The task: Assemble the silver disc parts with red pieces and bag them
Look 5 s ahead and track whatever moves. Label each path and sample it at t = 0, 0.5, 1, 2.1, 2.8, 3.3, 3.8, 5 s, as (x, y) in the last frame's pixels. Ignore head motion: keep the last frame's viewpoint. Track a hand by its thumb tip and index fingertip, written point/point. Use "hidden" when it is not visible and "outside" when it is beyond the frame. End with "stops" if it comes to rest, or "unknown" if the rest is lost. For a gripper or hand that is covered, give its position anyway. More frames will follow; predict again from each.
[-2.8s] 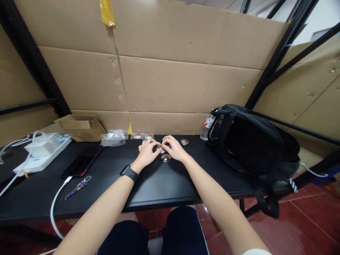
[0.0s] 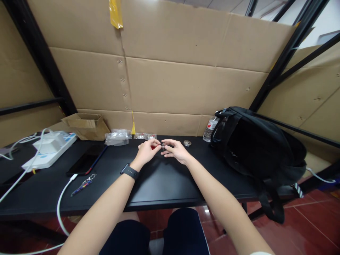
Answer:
silver disc with red piece: (164, 147) (171, 143) (171, 143) (181, 138) (180, 147) (180, 153) hidden hidden
silver disc: (162, 147) (170, 143) (170, 143) (180, 138) (180, 147) (180, 153) hidden hidden
small red piece: hidden (166, 143) (167, 143) (176, 140) hidden hidden hidden hidden
small clear plastic bag: hidden hidden (111, 131) (175, 154) (174, 152) (173, 151) (174, 153) (170, 148)
left hand: (161, 146)/(160, 145) (125, 137)/(127, 132) (116, 132)/(115, 133) (177, 165)/(180, 157) (175, 165)/(179, 162) (173, 166)/(179, 162) (171, 166)/(178, 163) (165, 151)/(165, 153)
right hand: (164, 147)/(162, 142) (171, 141)/(170, 138) (170, 144)/(170, 138) (178, 141)/(177, 134) (184, 163)/(185, 156) (182, 160)/(182, 154) (174, 152)/(177, 146) (176, 151)/(174, 150)

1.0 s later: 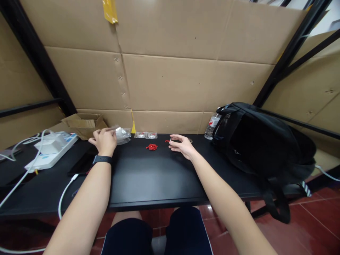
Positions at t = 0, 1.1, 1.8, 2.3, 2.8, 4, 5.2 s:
silver disc with red piece: (172, 142) (182, 136) (181, 146) (181, 152) hidden hidden (173, 151)
silver disc: (171, 142) (181, 136) (181, 146) (181, 152) hidden hidden (173, 151)
small red piece: (167, 142) (177, 139) hidden hidden hidden hidden hidden
small clear plastic bag: (110, 130) (177, 153) (175, 151) (174, 150) (175, 151) (171, 147) (172, 151)
left hand: (115, 132)/(114, 132) (177, 164)/(181, 156) (175, 164)/(180, 161) (174, 165)/(180, 161) (172, 165)/(178, 162) (165, 150)/(166, 151) (168, 155)/(171, 149)
right hand: (170, 143)/(171, 136) (179, 140)/(177, 133) (185, 161)/(186, 154) (183, 159)/(183, 153) (175, 151)/(178, 145) (176, 150)/(175, 149) (181, 151)/(174, 149)

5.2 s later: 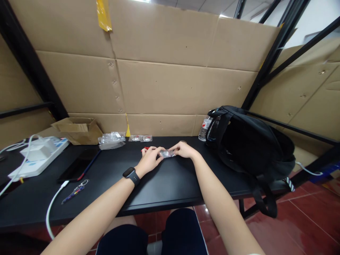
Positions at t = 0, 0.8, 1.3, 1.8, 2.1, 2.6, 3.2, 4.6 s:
silver disc with red piece: (167, 153) (168, 153) (168, 154) (166, 153) (165, 148) (157, 139) stops
silver disc: (167, 153) (168, 153) (168, 154) (166, 153) (165, 148) (157, 139) stops
small clear plastic bag: (167, 153) (166, 152) (167, 153) (165, 153) (164, 148) (156, 139) stops
left hand: (162, 157)/(165, 152) (162, 156)/(164, 153) (163, 157)/(164, 154) (163, 158)/(166, 155) (147, 146)/(150, 144) (141, 148)/(145, 147) (139, 148)/(143, 146) (154, 147)/(153, 148)
right hand: (175, 153)/(168, 151) (169, 154)/(167, 153) (168, 151)/(174, 153) (169, 157)/(167, 151) (167, 151)/(165, 147) (161, 140)/(157, 141) (173, 143)/(172, 138) (180, 143)/(182, 140)

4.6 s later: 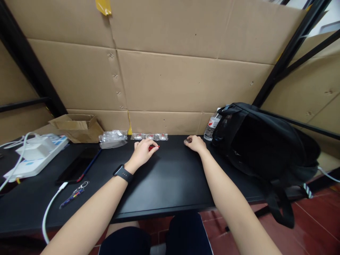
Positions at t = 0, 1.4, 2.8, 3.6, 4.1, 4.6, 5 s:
silver disc: (187, 142) (159, 144) (164, 154) (171, 161) stops
small red piece: (158, 147) (157, 144) (167, 152) (171, 159) stops
silver disc: hidden hidden hidden (187, 142) (187, 142) (172, 140) (161, 143)
small red piece: hidden hidden hidden hidden (152, 149) (158, 144) (158, 143)
left hand: (157, 147)/(157, 148) (156, 145)/(157, 146) (156, 147)/(158, 144) (151, 150)/(150, 151) (152, 149)/(151, 150) (157, 145)/(157, 144) (157, 144)/(158, 144)
right hand: (185, 143)/(187, 140) (159, 150)/(157, 142) (168, 151)/(168, 153) (187, 144)/(187, 142) (187, 143)/(187, 139) (170, 144)/(172, 138) (160, 149)/(162, 141)

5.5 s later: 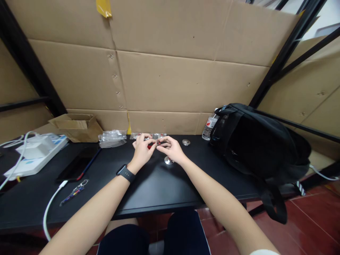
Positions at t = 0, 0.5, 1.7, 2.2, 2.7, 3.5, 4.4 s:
silver disc: (169, 160) (169, 160) (169, 160) (169, 160) (170, 160) (155, 142) (161, 144)
silver disc: (158, 142) (159, 149) (170, 150) (171, 151) (174, 152) (172, 134) (163, 144)
small red piece: (157, 142) (160, 146) (171, 147) hidden hidden hidden hidden
small clear plastic bag: hidden hidden (149, 133) (164, 143) (163, 144) (163, 144) hidden
left hand: (155, 143)/(156, 143) (157, 144)/(160, 140) (150, 140)/(152, 141) (170, 159)/(171, 159) (170, 156)/(170, 158) (155, 142)/(156, 142) (159, 143)/(159, 143)
right hand: (158, 147)/(160, 143) (162, 146)/(162, 148) (173, 150)/(170, 146) (174, 151)/(171, 150) (177, 150)/(176, 152) (175, 134)/(174, 136) (162, 141)/(164, 143)

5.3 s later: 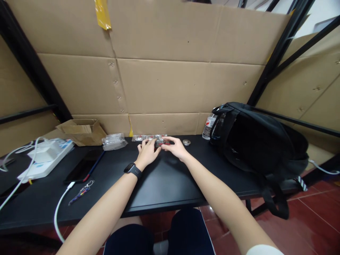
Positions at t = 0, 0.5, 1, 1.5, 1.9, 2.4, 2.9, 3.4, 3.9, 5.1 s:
silver disc: (161, 142) (176, 142) (176, 149) (174, 148) (172, 147) (170, 148) (168, 149) (166, 150) (166, 149) (172, 137)
silver disc: (163, 142) (176, 142) (176, 149) (174, 148) (172, 147) (170, 148) (168, 149) (166, 150) (166, 149) (172, 137)
small clear plastic bag: hidden (168, 147) (169, 146) (168, 146) (168, 146) (166, 149) (166, 147) (166, 150) (166, 149) (172, 137)
left hand: (160, 148)/(159, 140) (167, 158)/(172, 154) (169, 160)/(173, 155) (169, 160)/(173, 155) (169, 160)/(174, 156) (159, 154)/(167, 148) (161, 147)/(161, 149) (162, 150)/(164, 149) (161, 150)/(163, 150) (148, 146)/(151, 145)
right hand: (162, 146)/(162, 138) (175, 148)/(172, 140) (177, 155)/(178, 151) (173, 154)/(175, 151) (173, 150)/(174, 147) (175, 147)/(173, 145) (173, 149)/(172, 149) (174, 151)/(169, 149) (171, 148)/(168, 148) (176, 141)/(173, 137)

